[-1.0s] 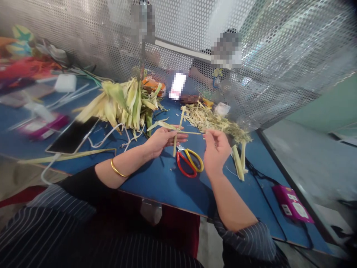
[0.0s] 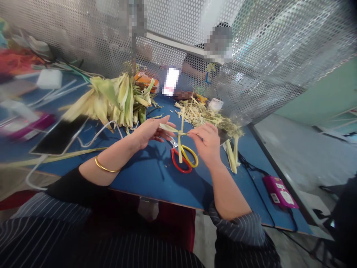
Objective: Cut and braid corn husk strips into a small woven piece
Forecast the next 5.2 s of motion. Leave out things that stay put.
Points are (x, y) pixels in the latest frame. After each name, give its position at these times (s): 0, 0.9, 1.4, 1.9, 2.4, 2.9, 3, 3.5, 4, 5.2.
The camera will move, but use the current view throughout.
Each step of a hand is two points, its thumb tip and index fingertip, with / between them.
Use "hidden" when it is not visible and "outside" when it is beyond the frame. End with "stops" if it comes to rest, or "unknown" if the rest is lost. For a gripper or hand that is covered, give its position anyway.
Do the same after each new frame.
small woven piece of corn husk strips: (181, 132) (178, 142) (176, 141) (178, 148) (173, 139) (174, 138) (174, 137) (173, 139) (175, 135) (179, 138)
left hand: (171, 119)/(175, 127) (179, 141)/(180, 141) (180, 139)/(178, 144) (182, 149)/(176, 158) (173, 138)/(172, 147) (177, 134)/(177, 140) (178, 133)/(176, 141) (176, 133)/(175, 141) (176, 138)/(178, 137) (180, 140)/(182, 137)
right hand: (189, 133)/(188, 136) (182, 140)/(182, 141) (186, 135)/(184, 138) (181, 140)/(183, 141) (178, 144)/(175, 143) (179, 142)/(176, 143) (178, 142)/(175, 143) (176, 142)/(174, 145) (179, 139)/(177, 141) (183, 137)/(184, 142)

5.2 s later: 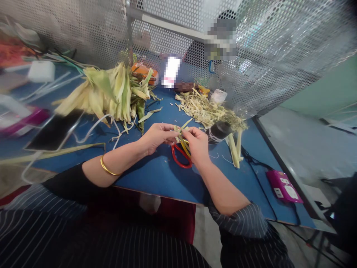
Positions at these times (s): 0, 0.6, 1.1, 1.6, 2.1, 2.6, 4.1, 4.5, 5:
small woven piece of corn husk strips: (178, 132) (172, 127) (175, 130) (179, 133) (174, 128) (174, 129) (178, 134) (179, 138) (182, 144)
left hand: (180, 134)/(182, 131) (173, 128)/(171, 127) (177, 133)/(178, 132) (180, 137)/(181, 135) (177, 128)/(176, 129) (176, 130)/(175, 128) (175, 136)/(175, 136) (175, 141)/(177, 138) (181, 152)/(176, 154)
right hand: (183, 130)/(184, 136) (180, 132)/(180, 122) (180, 131)/(180, 133) (181, 130)/(185, 137) (178, 133)/(180, 134) (184, 129)/(182, 128) (181, 133)/(182, 129) (183, 132)/(182, 136) (182, 130)/(182, 135)

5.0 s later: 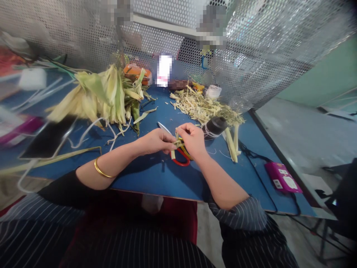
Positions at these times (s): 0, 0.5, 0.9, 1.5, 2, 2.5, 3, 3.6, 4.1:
small woven piece of corn husk strips: (177, 142) (178, 142) (175, 135) (169, 127) (169, 124) (168, 126) stops
left hand: (177, 150)/(172, 153) (181, 146)/(177, 150) (177, 137)/(171, 145) (172, 122)/(166, 133) (174, 122)/(170, 130) (174, 123)/(170, 127) (173, 124)/(171, 125) (173, 123)/(172, 131) (175, 129)/(171, 133)
right hand: (178, 129)/(178, 134) (177, 128)/(177, 132) (179, 127)/(181, 132) (161, 136)/(160, 139) (167, 135)/(161, 141) (164, 137)/(162, 144) (164, 138)/(166, 147) (173, 131)/(172, 138) (175, 130)/(176, 137)

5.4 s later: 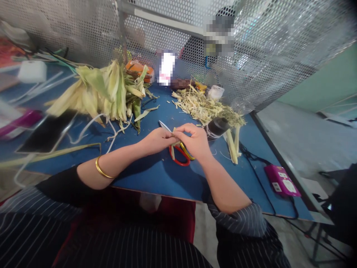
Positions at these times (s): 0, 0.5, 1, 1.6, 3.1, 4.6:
small woven piece of corn husk strips: (175, 137) (179, 138) (175, 135) (178, 138) (179, 138) (172, 122)
left hand: (181, 140)/(167, 147) (182, 141)/(180, 147) (181, 126)/(178, 143) (180, 137)/(179, 144) (181, 136)/(178, 144) (172, 127)/(175, 124)
right hand: (175, 132)/(174, 135) (180, 129)/(180, 131) (190, 119)/(186, 123) (186, 122)/(185, 130) (185, 123)/(186, 131) (177, 128)/(179, 130)

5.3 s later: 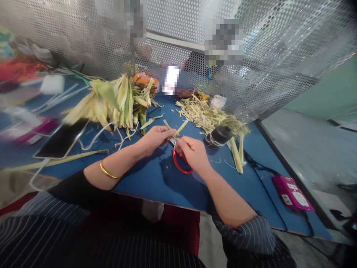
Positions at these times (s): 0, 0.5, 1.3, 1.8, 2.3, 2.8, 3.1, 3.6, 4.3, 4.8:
small woven piece of corn husk strips: (175, 134) (181, 143) (177, 135) (176, 135) (178, 133) (178, 136) (177, 135) (180, 142) (177, 142) (182, 146)
left hand: (179, 130)/(176, 138) (184, 145)/(182, 149) (180, 132)/(181, 136) (178, 133)/(179, 134) (178, 130)/(183, 132) (178, 137)/(182, 135) (179, 135)/(180, 136) (183, 143)/(182, 148) (176, 152)/(175, 159) (185, 149)/(181, 156)
right hand: (179, 138)/(179, 150) (186, 133)/(186, 139) (179, 139)/(181, 147) (180, 140)/(183, 147) (182, 137)/(179, 140) (184, 138)/(180, 140) (182, 137)/(177, 135) (183, 136)/(183, 141) (176, 141)/(175, 142) (184, 136)/(183, 138)

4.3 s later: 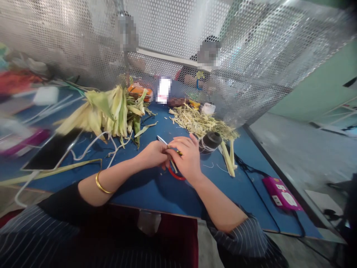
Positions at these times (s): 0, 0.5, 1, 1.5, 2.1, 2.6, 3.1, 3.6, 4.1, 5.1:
small woven piece of corn husk strips: (170, 149) (175, 153) (176, 152) (170, 135) (168, 137) (169, 136) (171, 140) (168, 135) (171, 146) (170, 148)
left hand: (169, 158)/(169, 165) (177, 156)/(174, 162) (177, 155)/(176, 159) (170, 137)/(173, 131) (171, 141)/(174, 136) (169, 139)/(172, 133) (172, 142)/(172, 141) (168, 138)/(172, 133) (173, 143)/(176, 144) (174, 151)/(177, 144)
right hand: (169, 148)/(168, 149) (176, 143)/(175, 145) (177, 141)/(176, 147) (174, 145)/(171, 148) (168, 149)/(166, 153) (175, 145)/(178, 136) (172, 147)/(172, 152) (181, 137)/(180, 138) (181, 138)/(179, 142) (177, 140)/(178, 144)

